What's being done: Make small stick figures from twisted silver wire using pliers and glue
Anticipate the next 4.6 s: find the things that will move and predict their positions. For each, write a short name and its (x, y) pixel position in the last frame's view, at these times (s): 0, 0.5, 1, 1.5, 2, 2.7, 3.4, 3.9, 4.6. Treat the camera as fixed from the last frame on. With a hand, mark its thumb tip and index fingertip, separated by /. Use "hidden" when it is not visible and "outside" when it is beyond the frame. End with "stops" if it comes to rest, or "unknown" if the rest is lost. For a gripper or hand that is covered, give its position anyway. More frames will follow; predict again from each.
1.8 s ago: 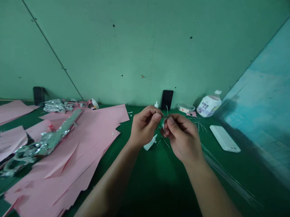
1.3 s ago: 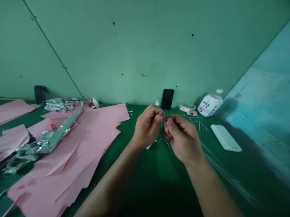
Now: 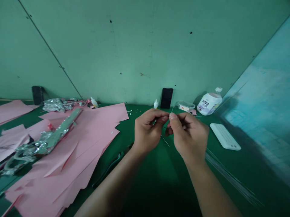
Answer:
small looped silver wire piece: (170, 116) (169, 117) (168, 118) (168, 114) (168, 119) (163, 118) (164, 116) stops
left hand: (169, 117)/(172, 118) (170, 116)/(169, 117) (168, 117)/(167, 120) (167, 116)/(168, 115) (163, 119)/(168, 119) (165, 115)/(162, 120) (163, 112)/(162, 119) (164, 112)/(163, 115) (162, 109)/(163, 116)
right hand: (171, 114)/(171, 124) (171, 114)/(168, 119) (170, 116)/(168, 121) (171, 117)/(170, 106) (170, 121)/(163, 110) (167, 118)/(166, 113) (170, 117)/(171, 107) (169, 114)/(170, 107) (167, 117)/(164, 111)

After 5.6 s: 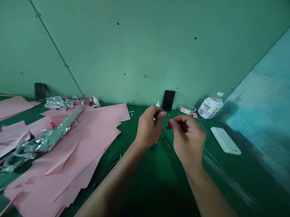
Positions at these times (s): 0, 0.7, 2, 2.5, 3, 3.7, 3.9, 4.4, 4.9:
small looped silver wire piece: (166, 119) (170, 114) (171, 117) (176, 118) (175, 116) (175, 121) (174, 121) (176, 119) (178, 121)
left hand: (163, 111)/(163, 117) (170, 113)/(169, 113) (167, 120)/(172, 123) (175, 122)/(179, 123) (175, 117)/(177, 120) (174, 117)/(177, 121) (174, 116)/(178, 117) (175, 120)/(179, 116) (175, 122)/(181, 118)
right hand: (173, 119)/(172, 122) (172, 118)/(173, 117) (172, 117)/(173, 119) (179, 116)/(178, 114) (181, 118)/(177, 110) (177, 118)/(177, 113) (179, 116)/(178, 112) (180, 116)/(181, 113) (183, 118)/(188, 113)

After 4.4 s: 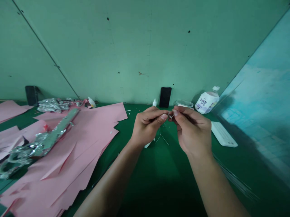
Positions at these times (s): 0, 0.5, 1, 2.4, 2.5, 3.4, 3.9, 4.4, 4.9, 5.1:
small looped silver wire piece: (171, 116) (172, 117) (168, 116) (169, 110) (171, 110) (166, 113) (164, 115) stops
left hand: (169, 116)/(173, 112) (169, 119)/(175, 114) (166, 116)/(172, 112) (171, 113)/(171, 113) (173, 114)/(173, 110) (168, 113)/(167, 113) (165, 112)/(164, 113) (162, 112)/(162, 114) stops
right hand: (175, 112)/(175, 108) (177, 114)/(181, 108) (173, 114)/(174, 110) (170, 117)/(166, 110) (170, 116)/(166, 111) (169, 116)/(164, 111) (166, 117)/(164, 124) (163, 119)/(163, 113) (164, 118)/(162, 114) (167, 117)/(163, 117)

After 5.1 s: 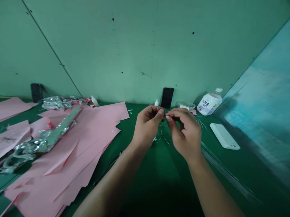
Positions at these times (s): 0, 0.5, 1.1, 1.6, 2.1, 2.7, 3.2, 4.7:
small looped silver wire piece: (165, 116) (171, 117) (166, 116) (169, 115) (168, 116) (171, 120) (169, 115) (159, 147)
left hand: (166, 110)/(165, 113) (170, 114)/(168, 115) (166, 112)/(166, 115) (167, 113)/(168, 117) (169, 114)/(169, 117) (170, 117)/(170, 120) (168, 112)/(168, 114) (158, 146)/(158, 151)
right hand: (170, 117)/(167, 117) (175, 113)/(174, 115) (167, 120)/(164, 116) (173, 113)/(171, 116) (170, 116)/(167, 113) (171, 117)/(172, 116) (174, 116)/(172, 110) (163, 148)/(159, 144)

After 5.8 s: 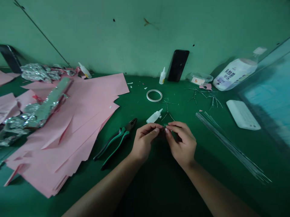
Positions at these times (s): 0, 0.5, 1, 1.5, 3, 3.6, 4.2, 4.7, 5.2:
small looped silver wire piece: (164, 128) (164, 129) (162, 128) (163, 129) (160, 128) (160, 133) (160, 132) (160, 130) (159, 130)
left hand: (160, 129)/(163, 127) (165, 130)/(159, 125) (161, 128)/(154, 126) (161, 128)/(151, 127) (160, 127)/(152, 124) (160, 129)/(147, 128) (161, 129)/(147, 129) (160, 129)/(147, 131) (158, 129)/(145, 131)
right hand: (168, 130)/(166, 127) (166, 132)/(162, 133) (164, 133)/(163, 132) (167, 129)/(169, 125) (162, 132)/(160, 127) (161, 134)/(156, 133) (159, 136)/(159, 138) (163, 134)/(160, 135) (161, 134)/(158, 134)

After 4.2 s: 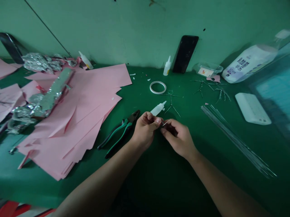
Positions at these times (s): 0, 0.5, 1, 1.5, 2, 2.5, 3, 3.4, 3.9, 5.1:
left hand: (164, 120)/(150, 120) (163, 120)/(149, 122) (162, 120)/(148, 123) (163, 119)/(148, 121) (164, 119)/(154, 119) (165, 120)/(157, 118) (166, 121)/(155, 120) (163, 117)/(156, 117) (165, 118)/(159, 117) (166, 119)/(160, 111)
right hand: (162, 127)/(162, 129) (166, 126)/(163, 127) (164, 125)/(161, 126) (164, 124)/(162, 127) (165, 124)/(164, 121) (166, 122)/(163, 122) (166, 123)/(168, 128) (162, 127)/(160, 120) (166, 125)/(164, 124) (167, 124)/(164, 121)

